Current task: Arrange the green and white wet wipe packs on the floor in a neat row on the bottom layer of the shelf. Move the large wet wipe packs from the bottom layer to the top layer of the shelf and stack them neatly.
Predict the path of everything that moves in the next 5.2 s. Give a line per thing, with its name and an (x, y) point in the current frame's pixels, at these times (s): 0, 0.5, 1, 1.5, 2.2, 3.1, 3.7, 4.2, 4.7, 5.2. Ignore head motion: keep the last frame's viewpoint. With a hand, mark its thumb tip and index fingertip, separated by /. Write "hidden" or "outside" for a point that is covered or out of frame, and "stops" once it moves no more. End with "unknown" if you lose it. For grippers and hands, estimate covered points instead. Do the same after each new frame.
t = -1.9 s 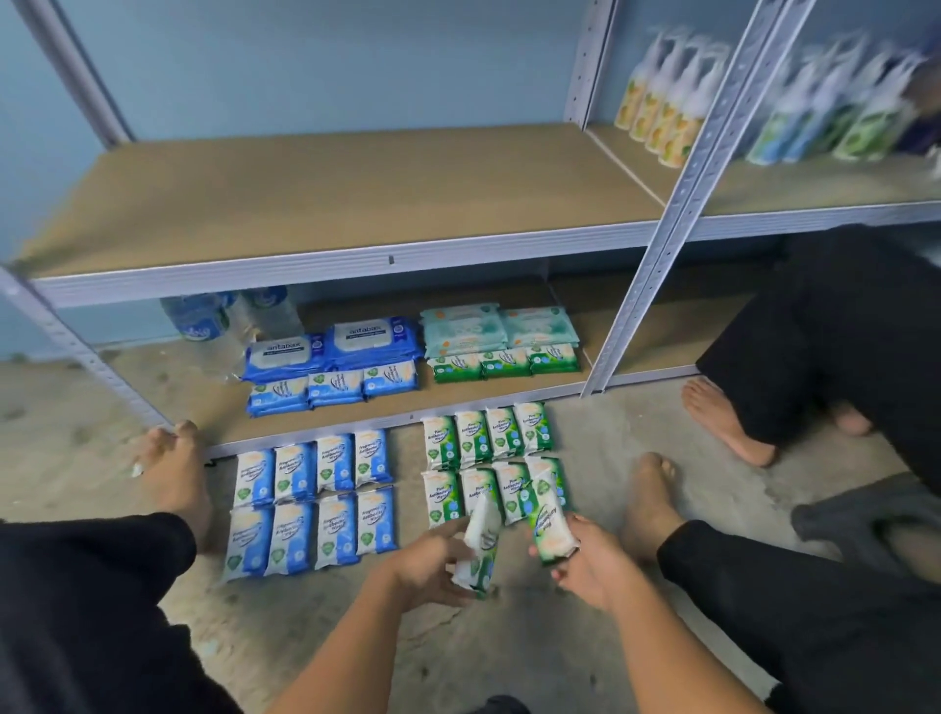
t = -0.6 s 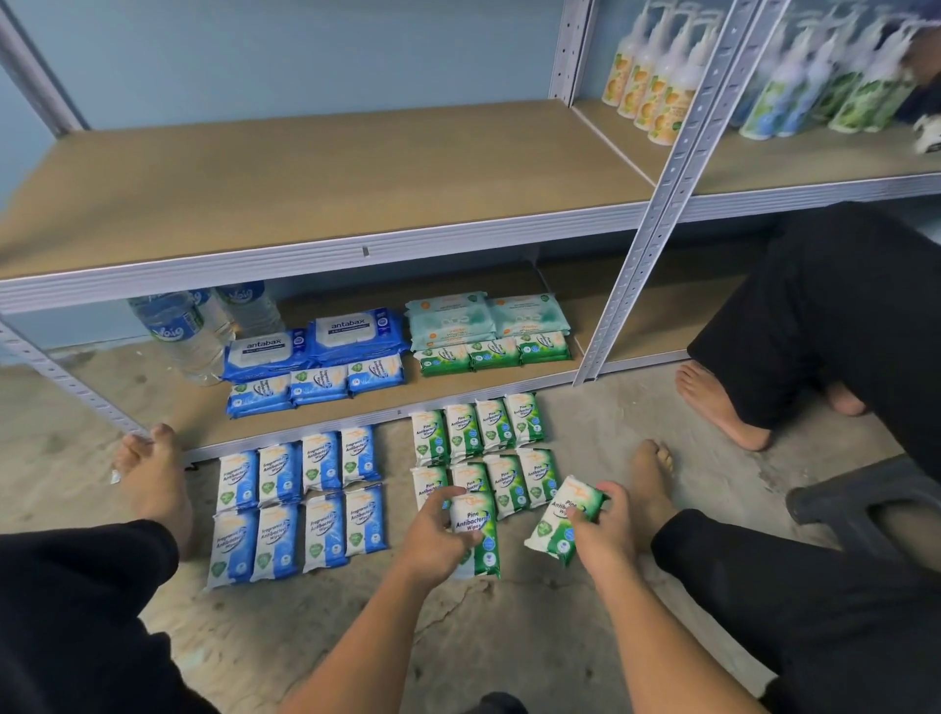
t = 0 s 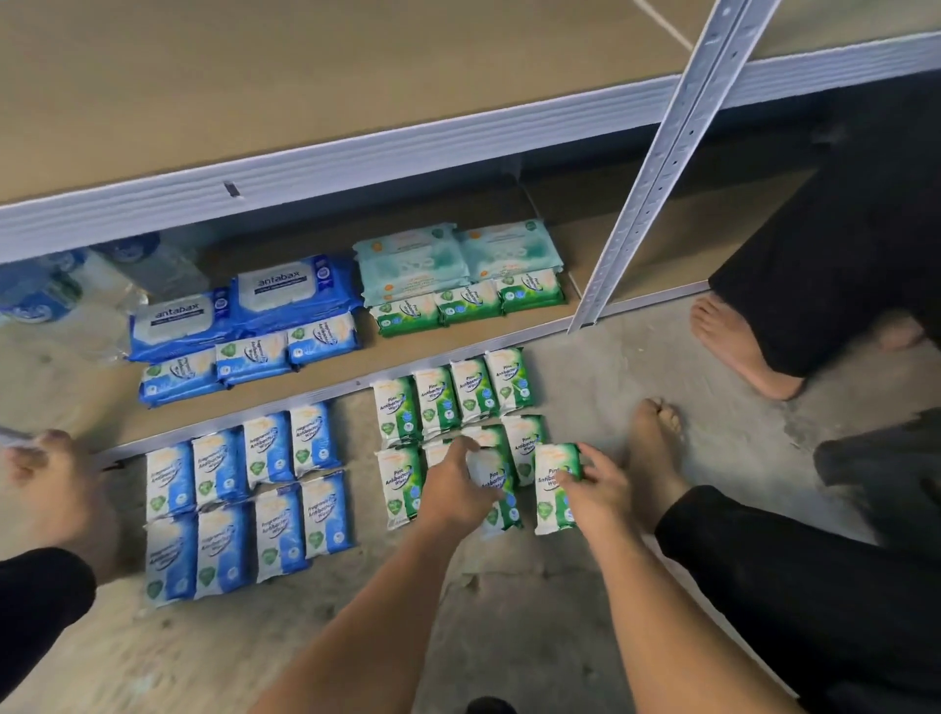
green and white wet wipe pack: (490, 489) (478, 466) (447, 472) stops
green and white wet wipe pack: (556, 487) (547, 458) (523, 448) (524, 449) (509, 451) hidden hidden hidden hidden hidden
stack of three large blue Antabax wipe packs: (291, 290) (291, 290) (291, 290) (291, 290) (291, 290) (291, 290) (292, 291) (295, 293) (295, 280) (253, 296)
left hand: (506, 491)/(480, 452) (499, 448)/(477, 417) (495, 458)/(476, 428) (493, 453)/(477, 421) (364, 495)/(373, 475) (220, 359)/(227, 339) (262, 293)/(247, 297) (266, 293)/(239, 292) (262, 277)/(237, 267) (214, 294)/(186, 269)
right hand: (556, 477)/(570, 445) (548, 445)/(563, 424) (525, 436)/(534, 414) (532, 439)/(543, 419) (478, 478)/(461, 464) (315, 321)/(310, 319) (299, 274)/(332, 267) (315, 275)/(347, 258) (314, 265)/(347, 239) (251, 290)/(302, 247)

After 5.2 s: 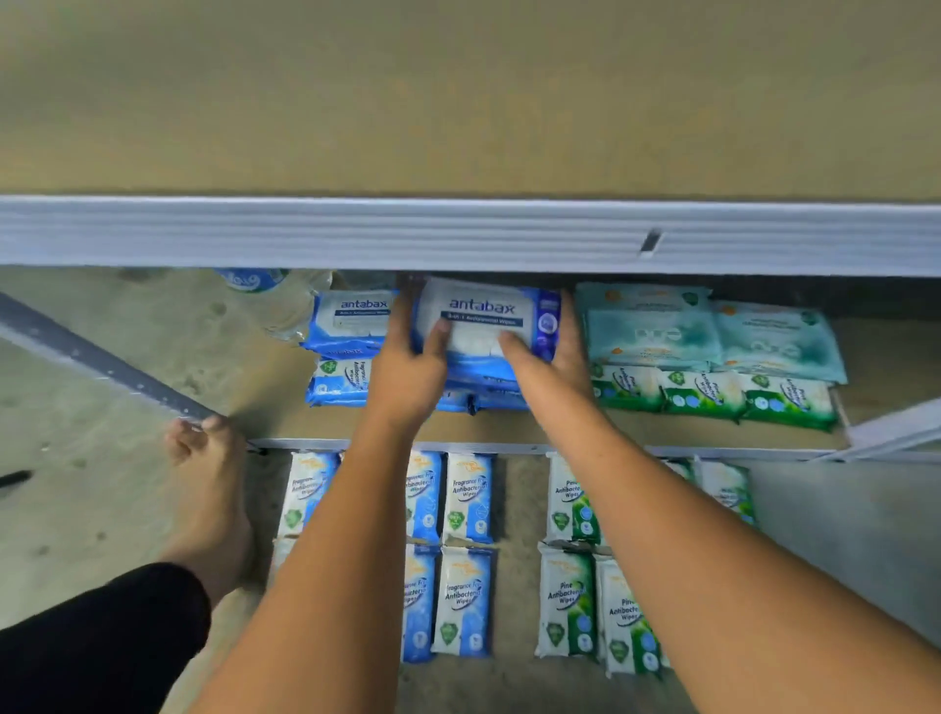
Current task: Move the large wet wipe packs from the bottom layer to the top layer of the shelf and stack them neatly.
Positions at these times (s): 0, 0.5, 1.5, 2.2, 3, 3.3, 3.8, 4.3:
stack of three large blue Antabax wipe packs: (485, 330) (509, 522) outside outside outside outside outside outside
left hand: (445, 318)/(419, 277) (355, 455)/(338, 297) outside (394, 141)/outside outside outside outside outside
right hand: (497, 329)/(560, 284) (597, 553)/(769, 324) outside (479, 205)/outside (462, 21)/outside outside outside outside

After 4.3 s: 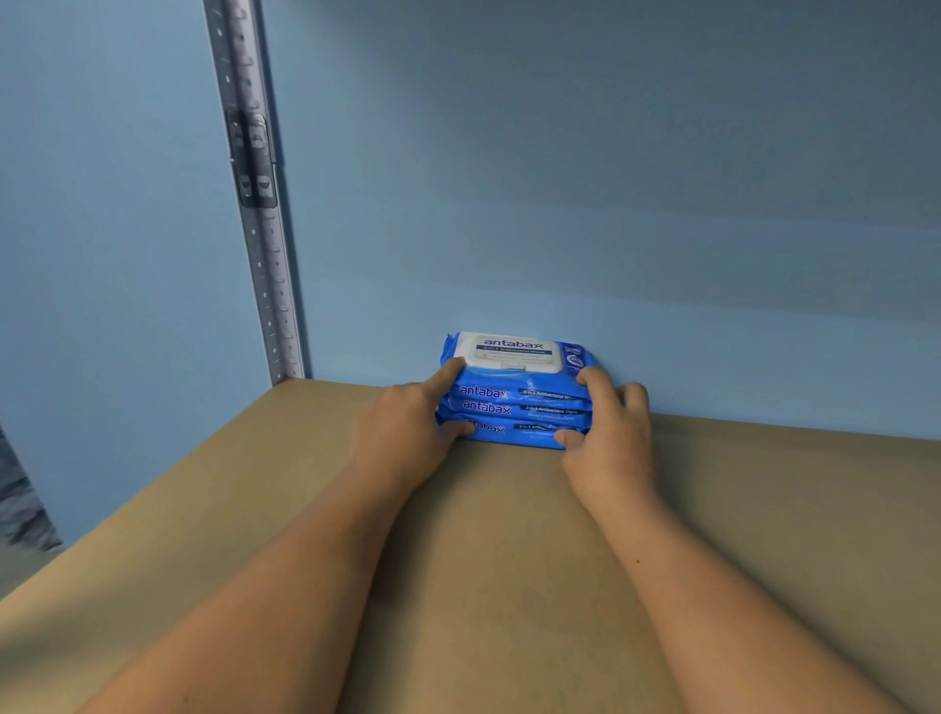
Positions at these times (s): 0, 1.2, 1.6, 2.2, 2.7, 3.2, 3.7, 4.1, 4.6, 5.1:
left hand: (464, 412)/(453, 348) outside outside outside outside outside outside/(353, 684) outside/(356, 680) outside unknown
right hand: (569, 431)/(578, 376) outside outside outside outside outside/(476, 700) outside outside/(471, 686) outside unknown

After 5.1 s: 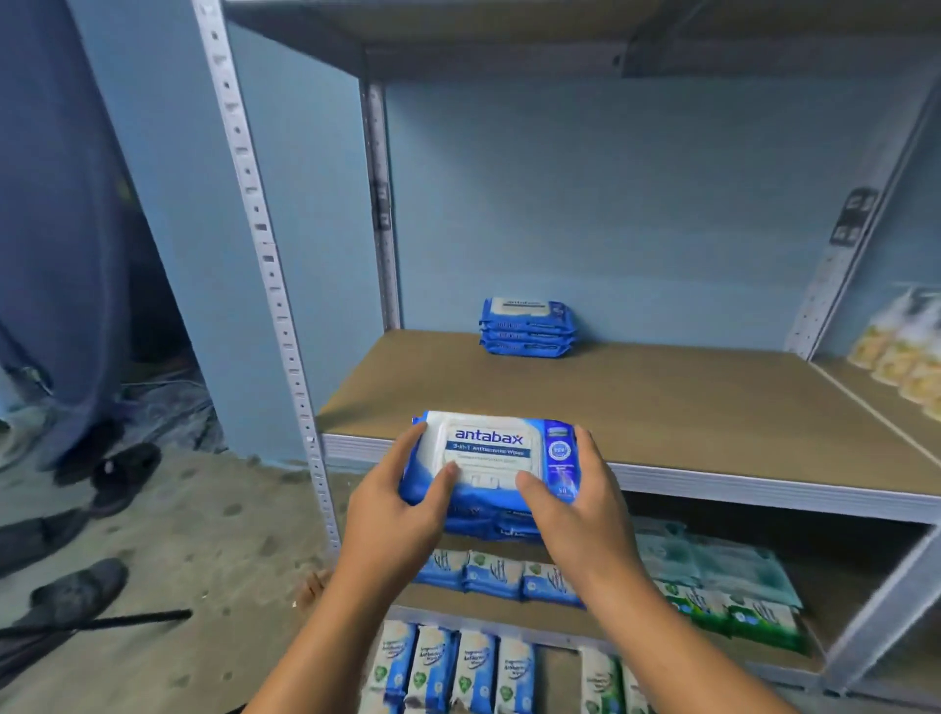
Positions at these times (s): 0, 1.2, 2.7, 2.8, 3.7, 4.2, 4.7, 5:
stack of two large blue Antabax wipe packs: (493, 471) (508, 397) (445, 327) stops
left hand: (449, 465)/(428, 422) (498, 412)/(485, 374) (433, 344)/(439, 315) (436, 342)/(442, 312) (415, 336)/(425, 309) (433, 346)/(433, 316) (443, 425)/(454, 414) (453, 590)/(464, 573)
right hand: (521, 473)/(555, 425) (526, 417)/(535, 382) (467, 338)/(458, 310) (465, 339)/(460, 308) (468, 335)/(463, 309) (473, 349)/(469, 335) (511, 420)/(510, 413) (543, 598)/(536, 589)

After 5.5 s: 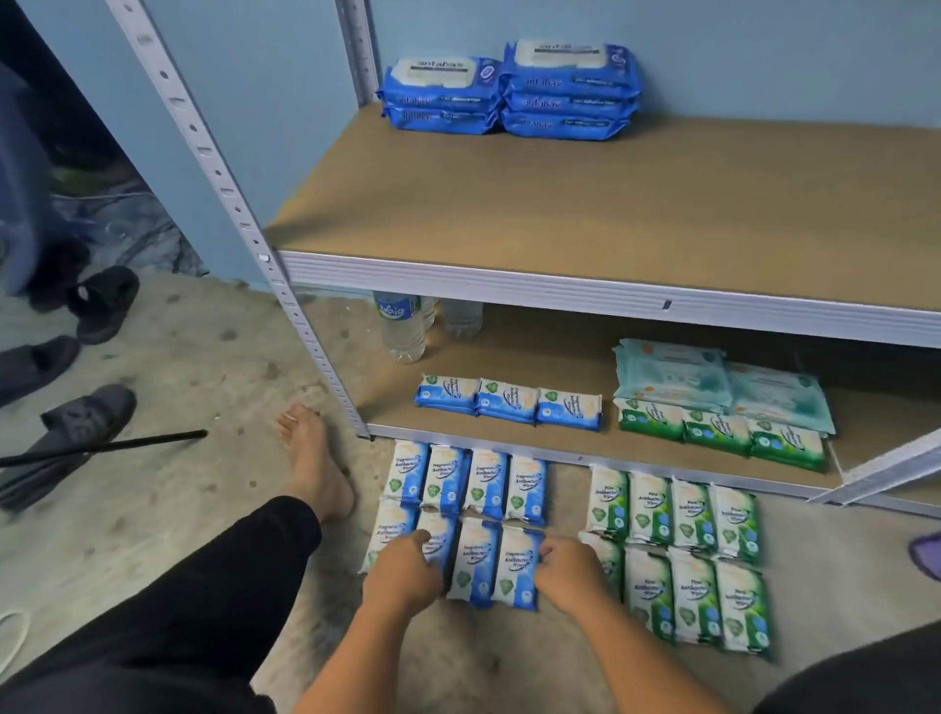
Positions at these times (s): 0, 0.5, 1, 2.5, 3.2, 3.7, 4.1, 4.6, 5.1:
pair of small blue and white wipe packs: (434, 542) (431, 547) (431, 545) (451, 561) (452, 507) (434, 294) (418, 217) (409, 220) (405, 208)
pair of small blue and white wipe packs: (518, 567) (515, 568) (510, 571) (489, 572) (521, 515) (564, 309) (499, 214) (476, 220) (473, 208)
left hand: (434, 558)/(428, 531) (431, 544)/(418, 548) (434, 544)/(420, 552) (453, 566)/(436, 555) (463, 498)/(445, 487) (449, 262)/(401, 198) (426, 184)/(390, 135) (398, 188)/(392, 165) (417, 237)/(419, 196)
right hand: (545, 574)/(540, 572) (508, 568)/(526, 572) (515, 579)/(513, 578) (487, 566)/(489, 566) (518, 492)/(538, 464) (575, 270)/(615, 225) (506, 178)/(537, 138) (485, 191)/(488, 178) (468, 238)/(462, 214)

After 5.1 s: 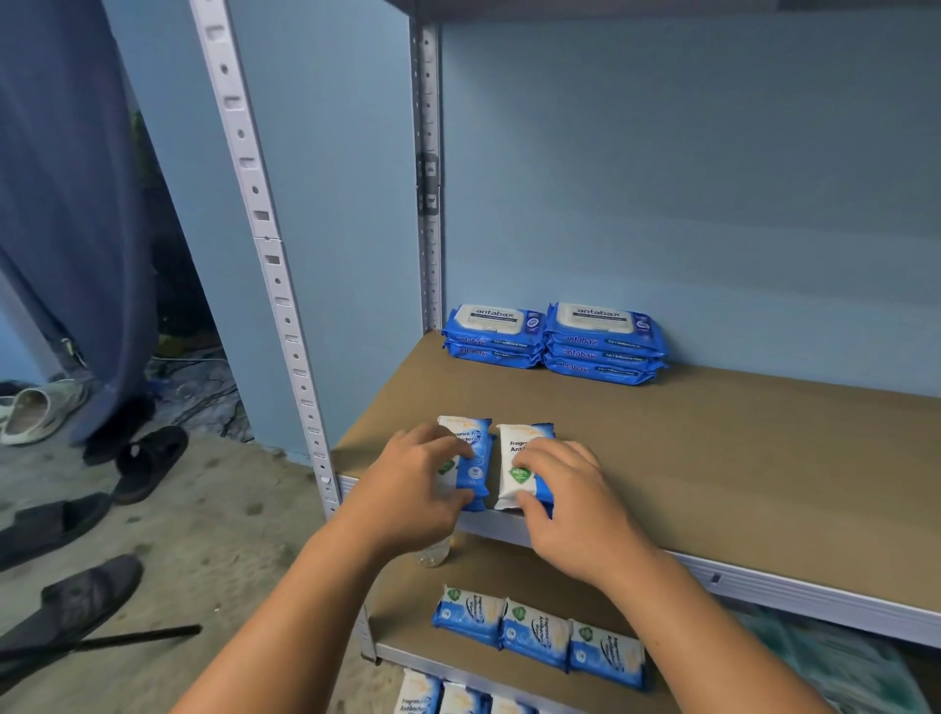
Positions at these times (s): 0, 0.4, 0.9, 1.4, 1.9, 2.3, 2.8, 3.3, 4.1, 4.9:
pair of small blue and white wipe packs: (463, 459) (459, 452) (438, 395) (440, 361) (440, 362) (440, 362) (429, 369) (429, 369) hidden hidden
pair of small blue and white wipe packs: (525, 467) (516, 456) (480, 400) (472, 368) (471, 368) (469, 370) (473, 378) (473, 378) hidden hidden
left hand: (471, 488)/(476, 447) (452, 484)/(467, 445) (425, 424)/(440, 396) (425, 392)/(440, 367) (432, 390)/(442, 359) (428, 392)/(440, 347) (378, 486)/(402, 438) outside outside outside
right hand: (518, 493)/(513, 466) (520, 485)/(506, 456) (478, 422)/(468, 399) (467, 387)/(461, 371) (477, 393)/(472, 373) (466, 389)/(478, 354) (507, 482)/(499, 455) outside outside outside

